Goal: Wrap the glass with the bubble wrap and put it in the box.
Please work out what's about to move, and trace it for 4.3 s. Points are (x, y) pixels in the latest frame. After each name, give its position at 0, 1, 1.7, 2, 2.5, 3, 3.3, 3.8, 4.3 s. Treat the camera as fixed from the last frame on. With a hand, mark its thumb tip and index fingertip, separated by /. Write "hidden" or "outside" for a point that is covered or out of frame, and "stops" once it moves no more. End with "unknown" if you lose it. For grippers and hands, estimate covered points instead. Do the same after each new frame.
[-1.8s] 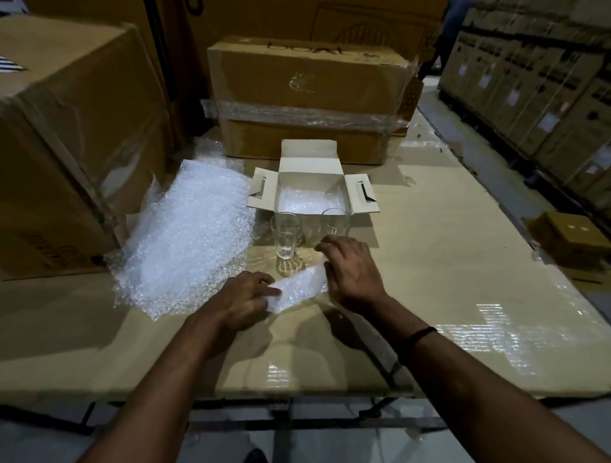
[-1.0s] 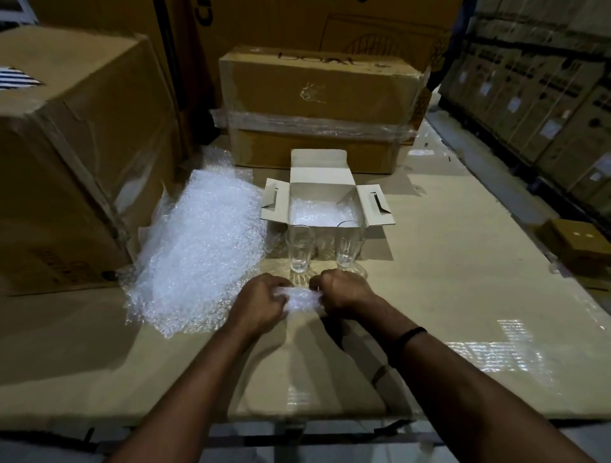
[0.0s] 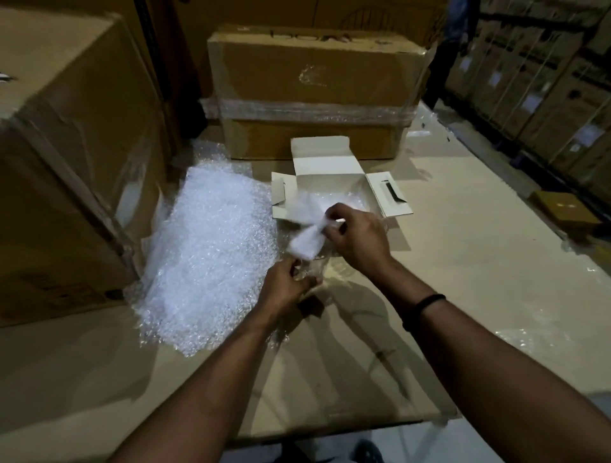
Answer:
clear drinking glass: (307, 263) (313, 258) (312, 260) (311, 253) stops
bubble wrap sheet: (309, 229) (312, 250) (314, 265) (310, 259) stops
left hand: (322, 278)/(310, 269) (327, 279)/(313, 258) (324, 280)/(310, 253) (322, 277)/(309, 260) (255, 258)/(247, 238) (227, 250)/(228, 250) (244, 264)/(235, 260) (252, 268)/(251, 267) (204, 239)/(210, 227)
right hand: (323, 226)/(325, 217) (331, 246)/(317, 249) (329, 247)/(304, 250) (348, 273)/(338, 261) (329, 289)/(334, 275) (330, 288)/(335, 273) (329, 285)/(332, 269) (330, 286)/(332, 271) (333, 284)/(334, 285)

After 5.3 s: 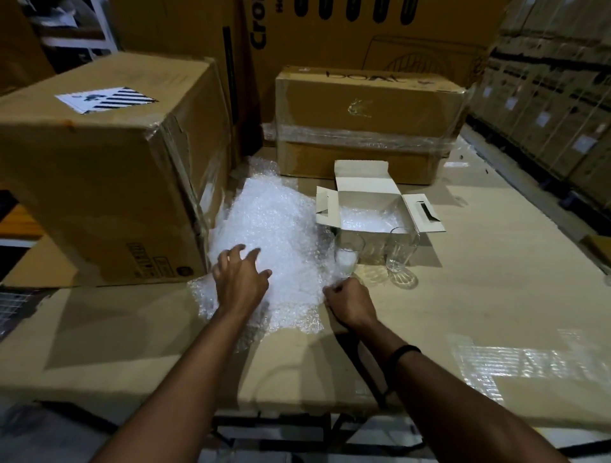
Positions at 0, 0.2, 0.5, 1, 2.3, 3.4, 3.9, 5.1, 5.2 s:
clear drinking glass: (347, 253) (347, 253) (347, 253) (347, 253) (347, 253) (347, 253) (347, 253) (366, 278) (368, 277)
bubble wrap sheet: (282, 277) (285, 280) (324, 282) (407, 324) (385, 328) (390, 315) (392, 303) (367, 258) (368, 257)
left hand: (266, 268)/(254, 249) (237, 267)/(237, 254) (288, 266)/(289, 262) (389, 321)/(396, 297) (368, 312)/(361, 308) (376, 313)/(369, 315) (348, 286)/(341, 269) (379, 280)/(358, 280) (380, 280)/(359, 279)
right hand: (327, 288)/(331, 303) (333, 287)/(331, 298) (368, 291)/(357, 288) (469, 299)/(468, 295) (415, 321)/(419, 311) (411, 317)/(405, 307) (414, 298)/(399, 288) (397, 263)/(373, 263) (400, 262)/(374, 260)

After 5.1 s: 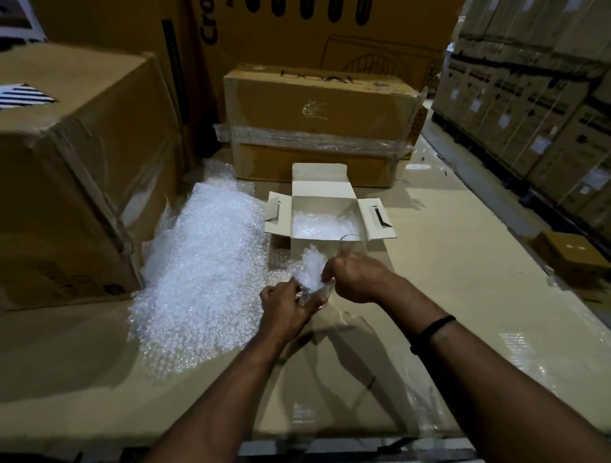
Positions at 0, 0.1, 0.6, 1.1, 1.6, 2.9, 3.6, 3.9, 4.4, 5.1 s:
clear drinking glass: (313, 290) (314, 289) (314, 286) (314, 285) (315, 285) (319, 264) (308, 225) stops
clear drinking glass: (350, 247) (350, 247) (350, 247) (350, 247) (350, 247) (350, 247) (350, 247) (350, 247) (349, 255) (327, 268)
bubble wrap sheet: (310, 270) (311, 269) (314, 277) (314, 285) (317, 286) (322, 258) (308, 227) stops
left hand: (325, 292)/(305, 292) (325, 292)/(307, 290) (325, 294)/(308, 276) (322, 292)/(308, 266) (324, 294)/(308, 266) (300, 288)/(297, 268) (308, 273)/(294, 252) (308, 274)/(296, 255) (304, 277)/(302, 267) (287, 303)/(288, 304)
right hand: (341, 275)/(318, 275) (344, 274)/(319, 271) (338, 281)/(314, 271) (322, 276)/(309, 276) (327, 277)/(309, 277) (311, 274)/(332, 249) (304, 215)/(316, 222) (312, 203)/(328, 209) (341, 259)/(356, 228) (319, 275)/(325, 295)

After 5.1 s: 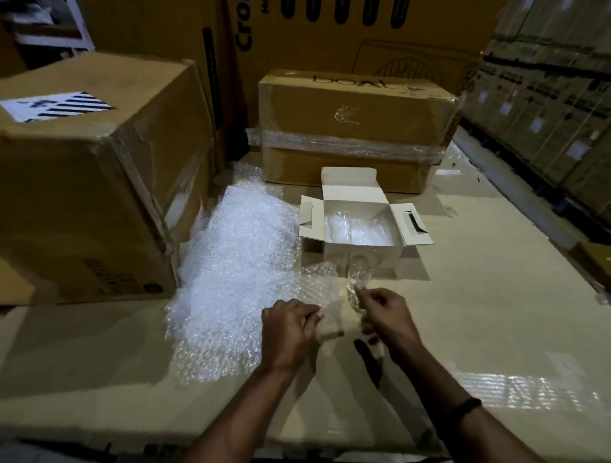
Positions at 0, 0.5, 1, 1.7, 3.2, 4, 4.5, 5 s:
bubble wrap sheet: (286, 301) (366, 334) (396, 335) (346, 340) (345, 342) (399, 240) (360, 252) (359, 270)
left hand: (322, 310)/(322, 311) (376, 358)/(373, 328) (403, 352)/(386, 320) (313, 330)/(313, 319) (325, 326)/(337, 318) (371, 282)/(352, 269) stops
right hand: (355, 283)/(360, 303) (435, 308)/(436, 318) (468, 307)/(462, 306) (368, 314)/(362, 315) (358, 338)/(364, 333) (410, 256)/(411, 254) (385, 259)/(364, 259) (382, 268)/(353, 260)

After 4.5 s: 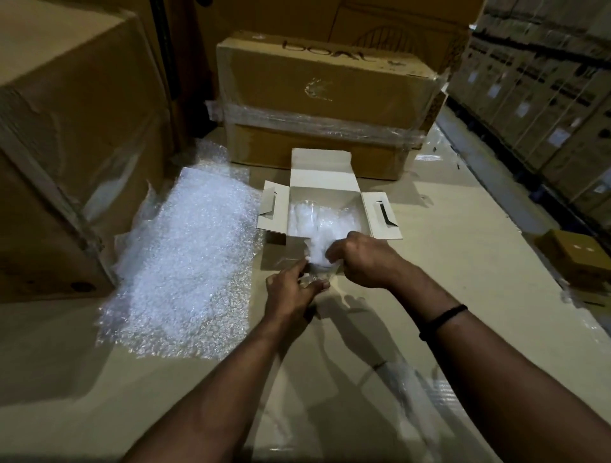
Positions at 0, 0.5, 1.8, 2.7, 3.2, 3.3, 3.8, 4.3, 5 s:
bubble wrap sheet: (323, 247) (321, 267) (322, 272) stops
bubble wrap sheet: hidden hidden (185, 264) (204, 287) (309, 332) (335, 333) (400, 326) (390, 331) (391, 334)
left hand: (331, 282)/(318, 267) (330, 281)/(317, 262) (199, 276)/(204, 276) (221, 300)/(226, 301) (304, 359)/(308, 333) (334, 368)/(340, 323) (399, 365)/(403, 307) (363, 309)/(363, 296) (348, 324)/(350, 325)
right hand: (348, 257)/(326, 255) (343, 267)/(314, 256) (253, 310)/(264, 280) (267, 252)/(262, 264) (349, 332)/(354, 332) (385, 340)/(390, 336) (454, 300)/(440, 304) (424, 323)/(405, 307) (445, 338)/(438, 324)

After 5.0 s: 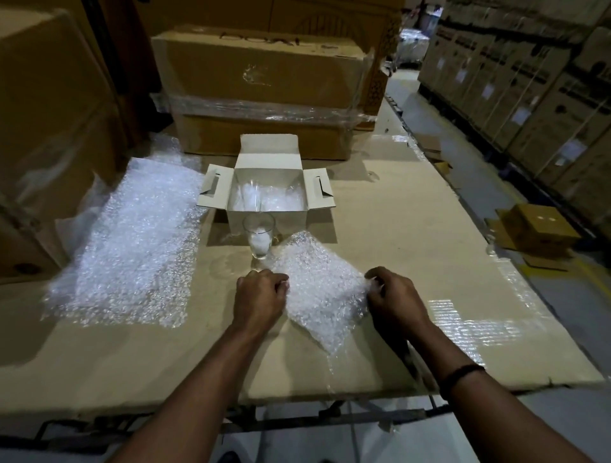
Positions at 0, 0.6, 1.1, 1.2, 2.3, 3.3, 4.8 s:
bubble wrap sheet: (323, 290) (328, 291) (326, 293) (327, 294) (336, 292) (317, 290) (293, 204)
left hand: (284, 285)/(287, 286) (288, 282)/(289, 279) (311, 305)/(309, 287) (314, 307)/(308, 280) (303, 279)/(322, 253) (289, 292)/(287, 285) (266, 261)/(257, 247)
right hand: (370, 289)/(365, 278) (387, 287)/(378, 284) (358, 298)/(365, 278) (363, 294)/(360, 277) (378, 290)/(364, 284) (349, 295)/(343, 290) (301, 216)/(306, 215)

